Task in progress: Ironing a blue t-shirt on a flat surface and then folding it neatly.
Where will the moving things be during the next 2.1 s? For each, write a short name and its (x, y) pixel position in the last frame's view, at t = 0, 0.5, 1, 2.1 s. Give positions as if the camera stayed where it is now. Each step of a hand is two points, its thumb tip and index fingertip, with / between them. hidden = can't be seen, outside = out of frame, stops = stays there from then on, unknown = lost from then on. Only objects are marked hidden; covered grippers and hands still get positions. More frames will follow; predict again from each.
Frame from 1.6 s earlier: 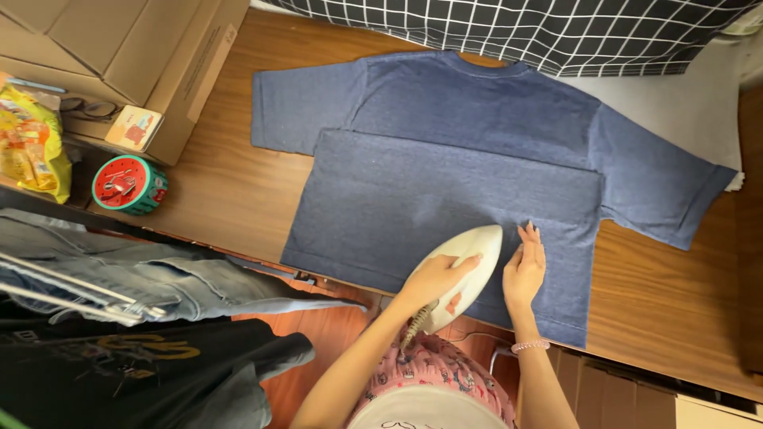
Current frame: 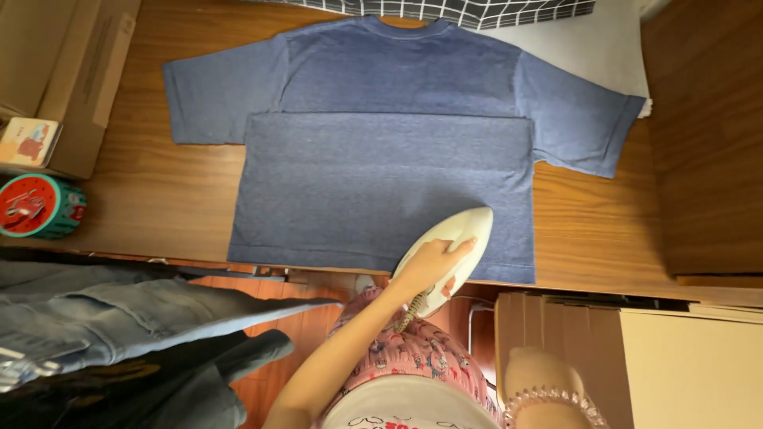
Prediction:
white clothes iron: (444, 259) (292, 255) (291, 252) (243, 278)
left hand: (481, 245)/(465, 263) (289, 239)/(298, 259) (302, 230)/(299, 248) (223, 262)/(251, 290)

